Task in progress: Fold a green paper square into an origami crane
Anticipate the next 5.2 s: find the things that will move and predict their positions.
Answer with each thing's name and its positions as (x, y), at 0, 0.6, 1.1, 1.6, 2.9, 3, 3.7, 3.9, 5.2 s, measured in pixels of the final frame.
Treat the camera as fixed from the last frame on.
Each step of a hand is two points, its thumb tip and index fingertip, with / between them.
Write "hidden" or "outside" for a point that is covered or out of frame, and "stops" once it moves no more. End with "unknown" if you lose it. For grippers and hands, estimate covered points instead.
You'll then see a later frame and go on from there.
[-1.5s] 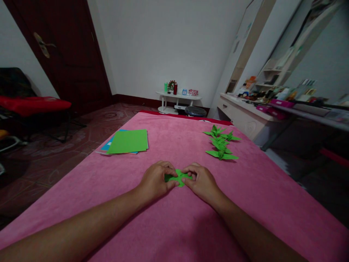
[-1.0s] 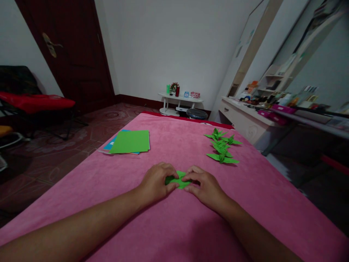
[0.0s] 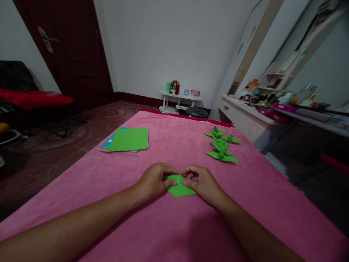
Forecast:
green folded origami paper: (180, 185) (179, 186) (185, 169) (180, 176) (182, 183) stops
left hand: (176, 183)/(181, 175) (178, 181)/(176, 182) (181, 167)/(183, 165) (182, 170)/(180, 170) (178, 185)/(179, 189) (178, 185)/(179, 189) (179, 185)/(179, 187) (178, 187)/(178, 190) (174, 187)/(175, 192)
right hand: (184, 182)/(182, 177) (181, 182)/(179, 176) (191, 166)/(195, 158) (185, 172)/(189, 168) (188, 186)/(184, 187) (188, 186)/(184, 186) (189, 185)/(185, 186) (189, 187)/(186, 188) (192, 187)/(190, 190)

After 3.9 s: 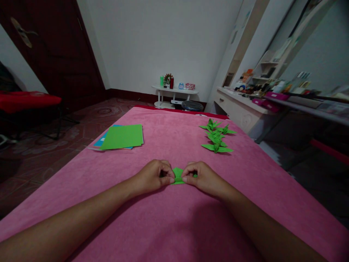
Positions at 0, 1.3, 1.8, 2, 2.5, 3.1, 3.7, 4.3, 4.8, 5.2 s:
left hand: (174, 180)/(174, 183) (170, 181)/(171, 186) (172, 182)/(172, 185) (171, 181)/(170, 186) (171, 181)/(170, 184) (175, 181)/(171, 184) (177, 182)/(171, 183) (175, 182)/(171, 183) (171, 182)/(172, 172) (172, 183)/(176, 166)
right hand: (185, 180)/(182, 181) (188, 180)/(186, 182) (188, 180)/(186, 182) (189, 179)/(186, 182) (189, 180)/(186, 182) (188, 182)/(185, 184) (188, 181)/(186, 184) (188, 182)/(187, 183) (189, 183)/(186, 172) (189, 182)/(191, 180)

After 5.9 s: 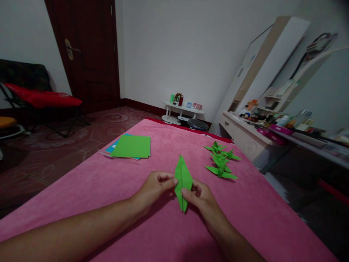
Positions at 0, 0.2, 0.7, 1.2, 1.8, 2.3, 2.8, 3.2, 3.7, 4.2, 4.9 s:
green folded origami paper: (183, 183) (177, 187) (175, 196) (173, 195) (175, 193) (175, 193) (175, 193) (175, 193) (175, 193) (176, 194) (182, 178)
left hand: (180, 181)/(180, 188) (178, 182)/(176, 189) (175, 189)/(178, 189) (174, 205)/(176, 196) (171, 192)/(170, 196) (168, 191)/(169, 195) (168, 192)/(167, 196) (167, 193)/(167, 196) (168, 194)/(168, 194) (161, 193)/(167, 192) (183, 176)/(187, 180)
right hand: (182, 190)/(180, 189) (200, 177)/(200, 177) (185, 206)/(179, 197) (177, 199)/(173, 203) (182, 197)/(180, 201) (182, 197)/(182, 200) (183, 197)/(182, 200) (183, 196)/(182, 199) (182, 197)/(183, 198) (186, 200)/(183, 189) (182, 189)/(182, 188)

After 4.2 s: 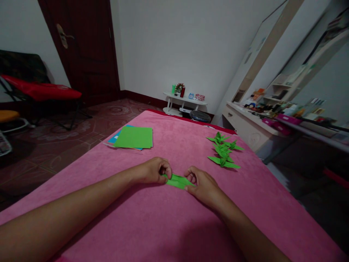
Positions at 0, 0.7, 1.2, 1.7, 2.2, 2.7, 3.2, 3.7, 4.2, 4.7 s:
green folded origami paper: (179, 182) (185, 167) (183, 177) (183, 181) (181, 179) (182, 184) (182, 179) (184, 178) (183, 177) (182, 172)
left hand: (165, 182)/(170, 180) (186, 165)/(190, 169) (187, 174)/(185, 175) (189, 180)/(186, 178) (188, 180)/(185, 177) (191, 186)/(189, 182) (189, 178)/(185, 176) (187, 177)/(189, 176) (185, 177)/(188, 175) (183, 173)/(185, 171)
right hand: (188, 188)/(186, 178) (185, 177)/(185, 177) (190, 174)/(189, 181) (188, 178)/(188, 183) (187, 179)/(185, 183) (187, 178)/(190, 184) (187, 177)/(192, 177) (188, 176)/(192, 173) (190, 175)/(190, 175) (188, 176)/(188, 179)

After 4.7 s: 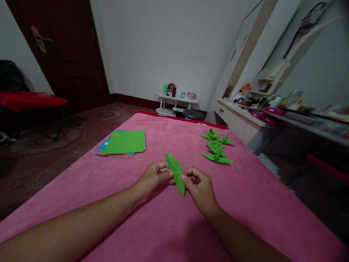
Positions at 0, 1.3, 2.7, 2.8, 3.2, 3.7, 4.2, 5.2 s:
green folded origami paper: (176, 172) (173, 175) (178, 176) (180, 174) (177, 174) (178, 174) (179, 173) (186, 173)
left hand: (177, 174)/(178, 171) (180, 182)/(182, 167) (180, 177)/(179, 173) (180, 178)/(178, 174) (179, 177)/(174, 174) (180, 176)/(176, 174) (179, 175)/(179, 174) (178, 171)/(179, 169)
right hand: (182, 176)/(182, 179) (188, 181)/(186, 183) (184, 176)/(185, 179) (184, 175)/(185, 178) (181, 177)/(181, 179) (179, 179)/(179, 178) (182, 176)/(180, 175) (185, 178)/(186, 174)

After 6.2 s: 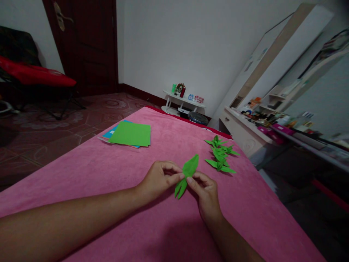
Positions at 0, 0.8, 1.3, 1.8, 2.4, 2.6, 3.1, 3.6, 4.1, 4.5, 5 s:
left hand: (185, 176)/(186, 178) (186, 176)/(189, 175) (190, 184)/(193, 177) (187, 179)/(189, 179) (188, 177)/(186, 182) (188, 180)/(186, 182) (182, 170)/(182, 168) (179, 165)/(178, 168) (182, 170)/(183, 170) (181, 169)/(180, 172) (178, 160)/(186, 175)
right hand: (187, 178)/(186, 179) (186, 178)/(185, 179) (189, 176)/(190, 184) (187, 175)/(187, 183) (189, 174)/(187, 181) (193, 172)/(190, 180) (195, 173)/(191, 178) (188, 177)/(185, 179) (190, 173)/(189, 181) (188, 175)/(187, 184) (201, 177)/(192, 174)

